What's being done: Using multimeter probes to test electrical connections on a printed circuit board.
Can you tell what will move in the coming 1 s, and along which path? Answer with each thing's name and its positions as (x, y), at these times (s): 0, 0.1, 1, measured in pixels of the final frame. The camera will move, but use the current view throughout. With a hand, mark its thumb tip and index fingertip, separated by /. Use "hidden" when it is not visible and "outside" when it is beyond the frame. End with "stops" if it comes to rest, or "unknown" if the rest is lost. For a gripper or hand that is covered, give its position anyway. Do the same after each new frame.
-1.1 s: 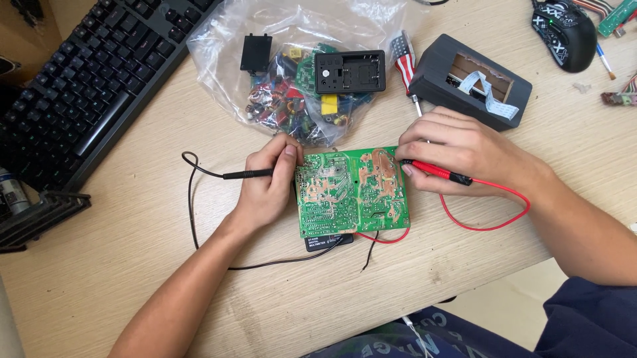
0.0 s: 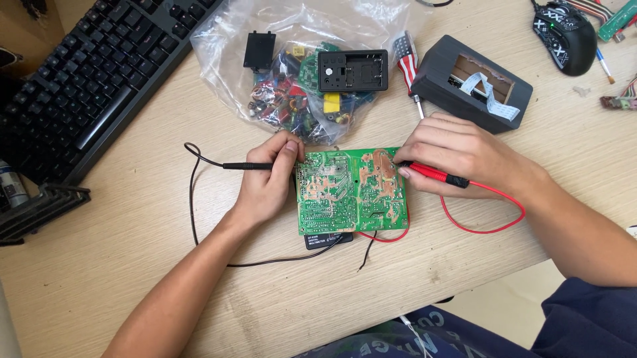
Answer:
red multimeter probe: (434, 173) (434, 174) (425, 190)
right hand: (399, 169)/(396, 160) (397, 169)/(399, 161) (391, 185)/(388, 180)

